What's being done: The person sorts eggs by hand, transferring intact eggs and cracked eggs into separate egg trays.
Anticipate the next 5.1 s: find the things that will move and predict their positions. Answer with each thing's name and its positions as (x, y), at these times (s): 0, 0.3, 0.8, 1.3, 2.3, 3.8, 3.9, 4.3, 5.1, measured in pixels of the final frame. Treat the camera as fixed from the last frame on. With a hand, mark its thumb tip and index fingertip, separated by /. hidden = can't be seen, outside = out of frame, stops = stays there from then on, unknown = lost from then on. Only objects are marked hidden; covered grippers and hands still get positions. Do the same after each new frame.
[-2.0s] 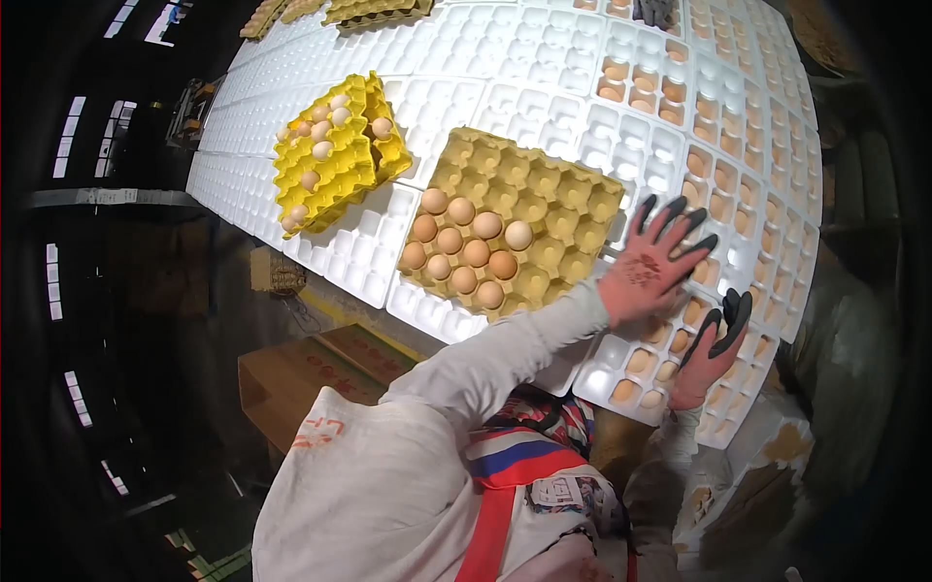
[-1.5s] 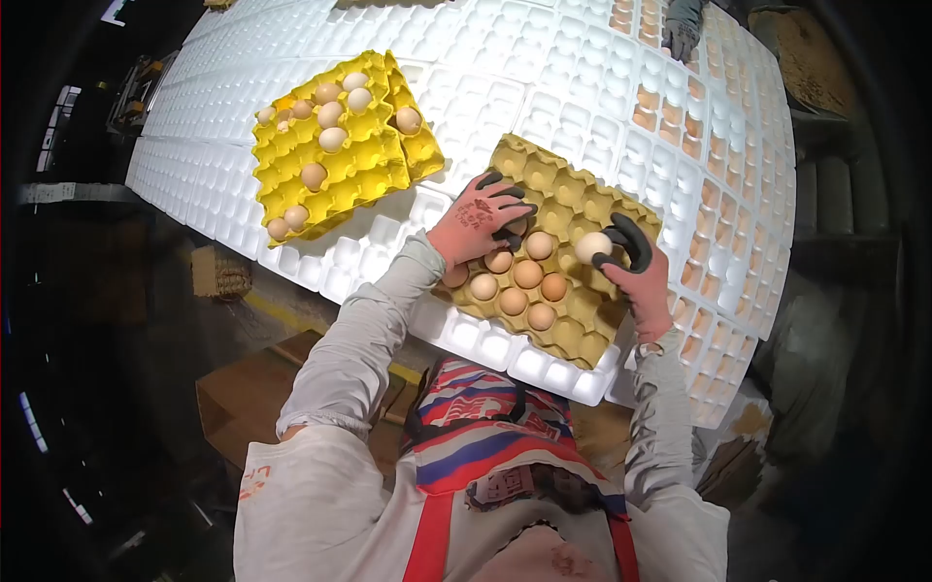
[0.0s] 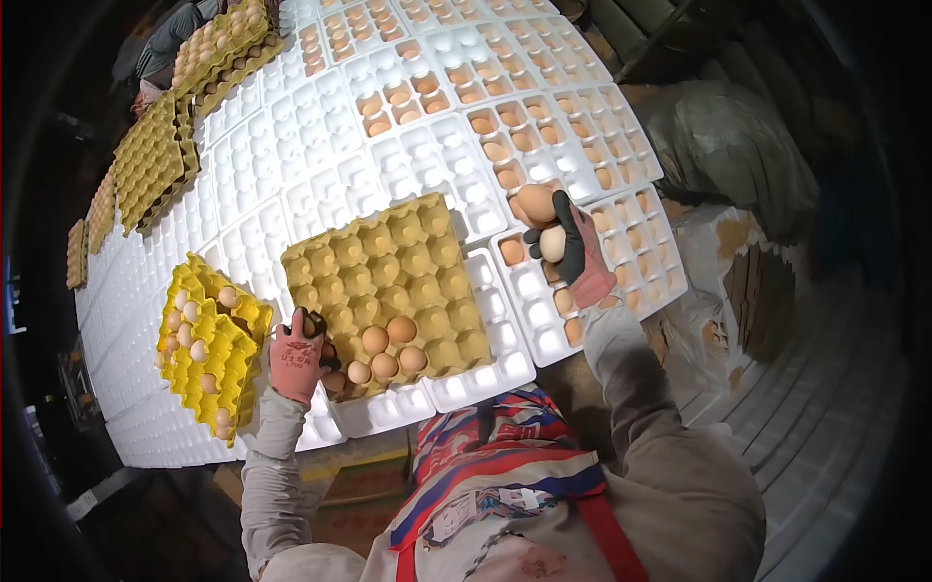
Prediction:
pale egg: (553, 243) (582, 177) hidden hidden hidden hidden hidden hidden hidden
handful of brown eggs: (317, 342) (317, 331) (522, 257) (542, 300) hidden hidden hidden hidden hidden
brown egg: (374, 339) (374, 339) (374, 339) (374, 339) (283, 375) hidden hidden hidden hidden
brown egg: (400, 330) (400, 330) (400, 330) (400, 330) (448, 341) (414, 146) stops
handful of brown eggs: (358, 372) (358, 372) (358, 372) (358, 372) (358, 372) (367, 142) (377, 154) (427, 147) (390, 182)
brown egg: (412, 359) (412, 359) (412, 359) (412, 359) (412, 359) (459, 131) (466, 140) hidden hidden
left hand: (322, 368)/(322, 333) (327, 365)/(320, 332) (528, 287)/(533, 264) (555, 321)/(552, 292) (273, 375)/(273, 352) (367, 155)/(365, 129) (372, 177)/(379, 141) (439, 152)/(443, 128) (321, 358)/(312, 344)
right hand: (555, 194)/(532, 203) (578, 181)/(580, 157) (540, 150)/(537, 124) (662, 254)/(658, 232) (417, 370)/(403, 333) (433, 128)/(439, 96) (439, 139)/(442, 107) (491, 157)/(493, 126) (446, 274)/(467, 237)

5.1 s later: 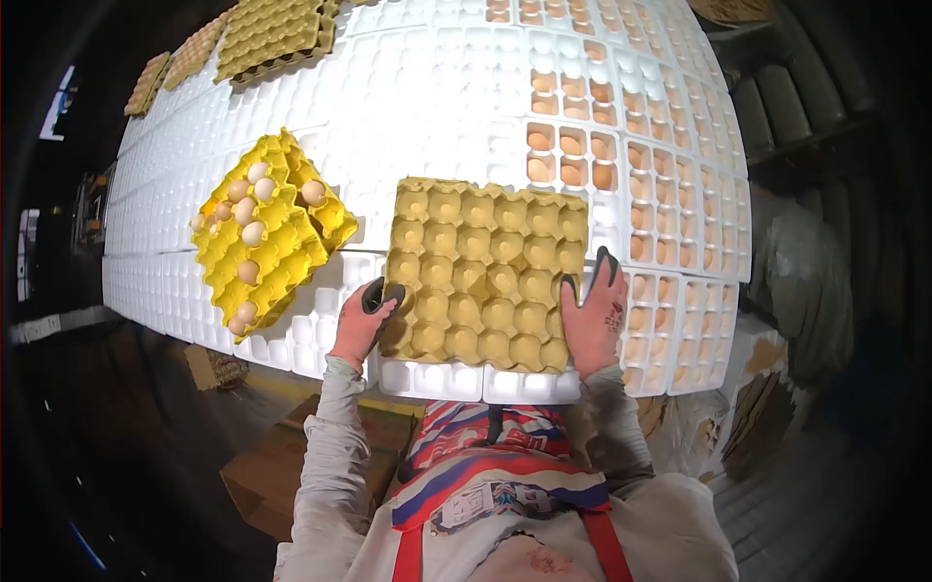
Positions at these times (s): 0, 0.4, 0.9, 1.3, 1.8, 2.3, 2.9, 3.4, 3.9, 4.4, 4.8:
brown cardboard egg tray: (485, 274) (399, 253) (156, 253) (182, 229) stops
yellow egg tray: (255, 236) (255, 236) (261, 238) (280, 235) (228, 284) (249, 305) (252, 271) (254, 253) (253, 252) (237, 255) (245, 270)
brown egg: (248, 271) (248, 271) (248, 271) (248, 271) (248, 271) (248, 271) (248, 271) (248, 271) (248, 271) (184, 281) (165, 250)
left hand: (392, 300)/(384, 282) (272, 340)/(269, 318) (140, 318)/(145, 306) (213, 285)/(221, 274) (163, 321)/(178, 305) (192, 353)/(194, 339) (202, 328)/(203, 313) (203, 316)/(205, 301) (211, 315)/(211, 307) (208, 322)/(207, 311) (204, 329)/(205, 315)
right hand: (568, 283)/(600, 258) (545, 251)/(541, 216) (266, 218)/(275, 196) (282, 206)/(297, 185) (218, 266)/(229, 238) (254, 214)/(269, 192) (273, 203)/(276, 171) (286, 251)/(291, 221) (264, 255)/(268, 233) (192, 293)/(195, 272) (174, 246)/(184, 231)

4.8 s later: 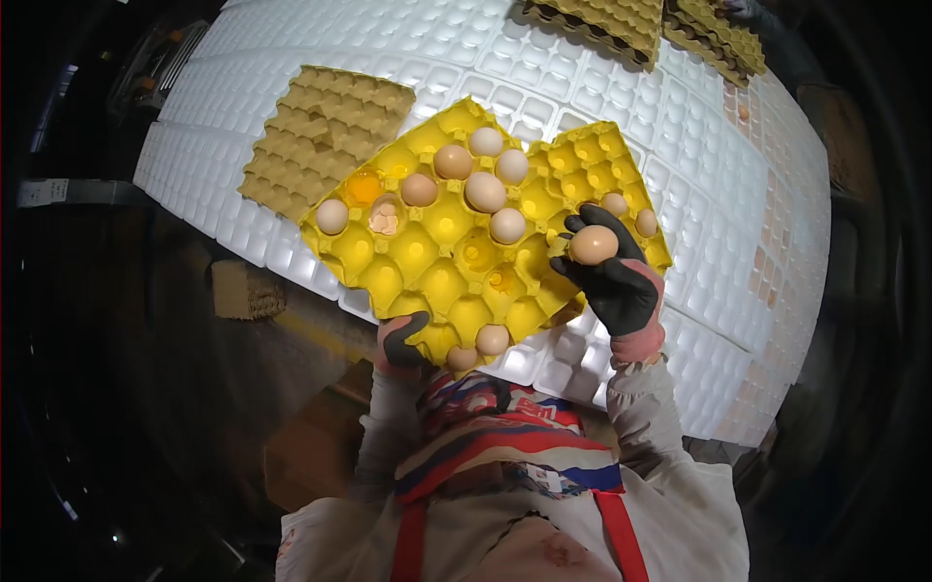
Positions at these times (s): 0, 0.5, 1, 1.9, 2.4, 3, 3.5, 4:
yellow egg tray: (444, 240) (388, 276) (419, 268) (355, 311) (325, 290) (315, 281) (298, 279) (294, 271)
pale egg: (507, 226) (481, 274) (538, 254) hidden hidden hidden hidden hidden
pale egg: (485, 192) (485, 192) (485, 192) (319, 126) (270, 146) (270, 146) hidden hidden
pale egg: (486, 143) (486, 143) (486, 143) (486, 143) (311, 211) hidden hidden hidden
pale egg: (513, 166) (513, 166) (513, 166) (513, 166) (513, 166) (359, 218) (349, 119) hidden
left hand: (418, 323)/(419, 302) (372, 371)/(367, 352) (384, 358)/(378, 326) (333, 390)/(329, 361) (306, 362)/(305, 337) (295, 347)/(295, 325) (294, 342)/(294, 317) (293, 346)/(287, 318)
right hand: (616, 250)/(585, 214) (462, 298)/(492, 276) (564, 260)/(542, 229) (315, 137)/(325, 114) (304, 230)/(274, 199) (335, 251)/(305, 227) (326, 139)/(319, 121) (252, 202)/(239, 180)

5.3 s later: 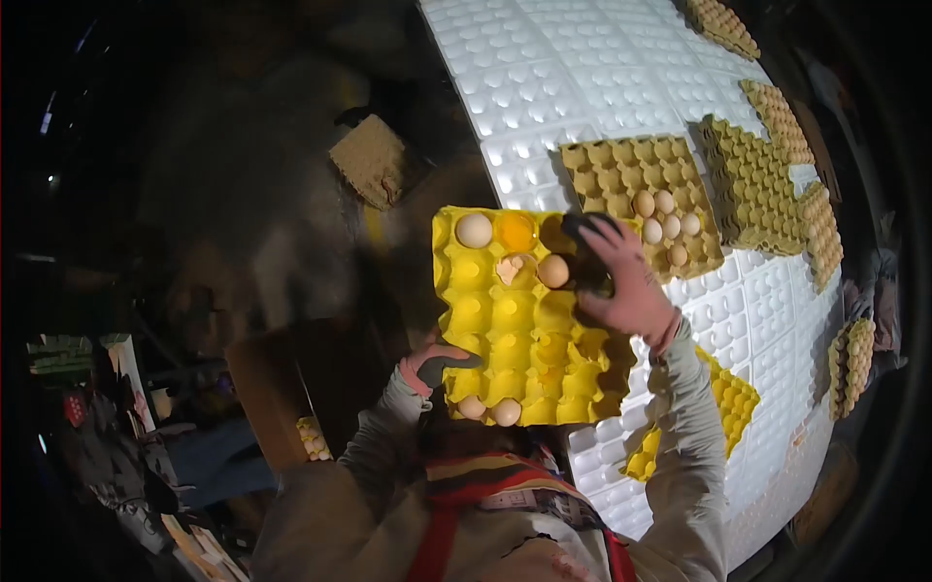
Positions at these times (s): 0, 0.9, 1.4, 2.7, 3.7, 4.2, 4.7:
yellow egg tray: (532, 317) (589, 324) (548, 323) (585, 332) (731, 429) (726, 421) (717, 410)
brown egg: (552, 271) (647, 259) (687, 255) hidden hidden hidden hidden
pale egg: (473, 230) (552, 224) (668, 208) (773, 440) hidden hidden hidden
brown egg: (470, 407) (470, 407) (470, 407) (470, 407) (470, 407) (642, 470) (709, 507)
left hand: (459, 367)/(472, 344) (532, 361)/(550, 315) (471, 371)/(487, 353) (527, 381)/(537, 373) (677, 478)/(684, 471) (685, 464)/(691, 456) (652, 466)/(665, 450)
right hand: (582, 289)/(581, 228) (561, 259)/(565, 213) (670, 222)/(647, 196) (779, 456)/(788, 422) (691, 528)/(725, 510) (679, 534)/(706, 524) (741, 511)/(736, 501)

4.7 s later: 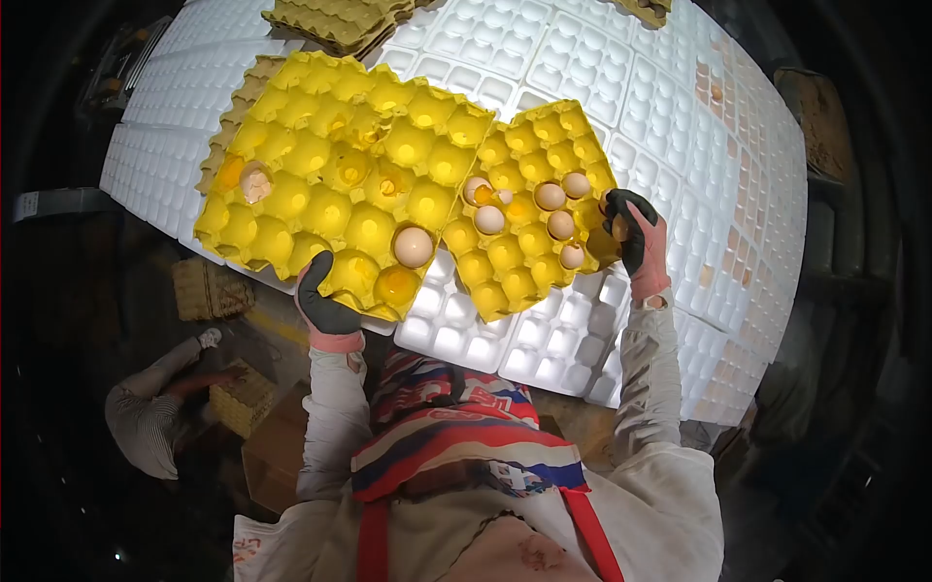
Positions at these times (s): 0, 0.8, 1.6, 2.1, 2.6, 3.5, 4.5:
yellow egg tray: (347, 172) (259, 267) (217, 316) (221, 310) (218, 304) (287, 231) (340, 133)
brown egg: (619, 226) (623, 200) hidden hidden hidden hidden hidden
left hand: (318, 261)/(324, 241) (249, 351)/(244, 322) (242, 382)/(239, 375) (231, 381)/(236, 361) (232, 368)/(227, 350) (261, 325)/(267, 292) (362, 237)/(349, 212)
right hand: (628, 198)/(613, 194) (626, 174)/(618, 138) (553, 164)/(575, 150) (298, 192)/(285, 160) (272, 192)/(267, 162) (565, 221)/(584, 206) (554, 305)/(573, 264)

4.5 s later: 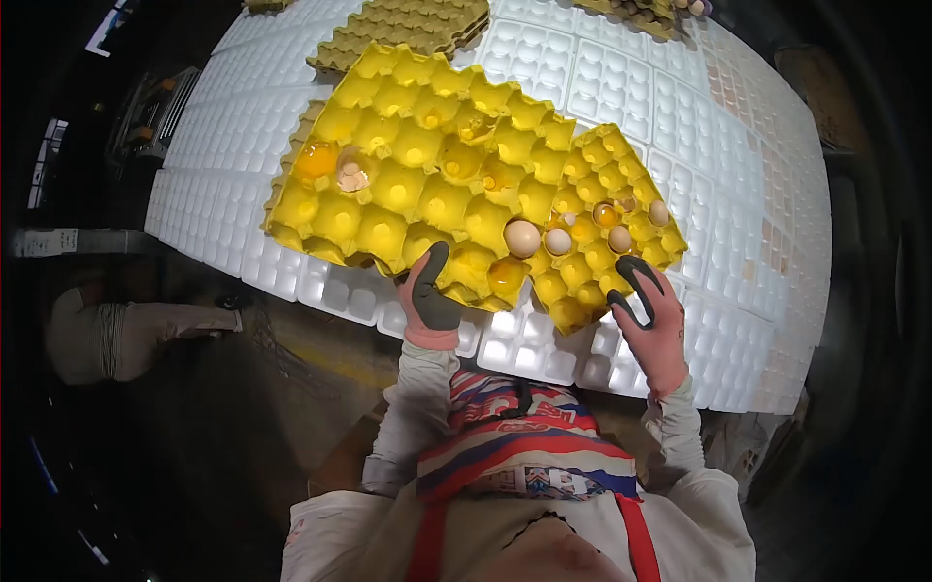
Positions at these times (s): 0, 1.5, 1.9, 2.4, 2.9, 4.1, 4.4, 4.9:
yellow egg tray: (422, 172) (498, 120) (476, 139) (479, 146) (472, 146) (273, 344) (269, 470) (296, 408)
yellow egg tray: (597, 226) (601, 231) (605, 226) (599, 222) (609, 219) (604, 205) (447, 256) (325, 397)
left hand: (451, 262)/(438, 240) (506, 223)/(481, 191) (485, 243)/(457, 215) (468, 240)/(455, 219) (463, 239)/(448, 220) (321, 407)/(306, 398) (310, 488)/(303, 482) (358, 425)/(359, 418)
right hand: (620, 303)/(632, 267) (620, 286)/(637, 283) (626, 279)/(623, 280) (654, 205)/(665, 187) (677, 235)/(683, 232) (646, 290)/(650, 270) (557, 383)/(547, 354) (355, 384)/(352, 384)

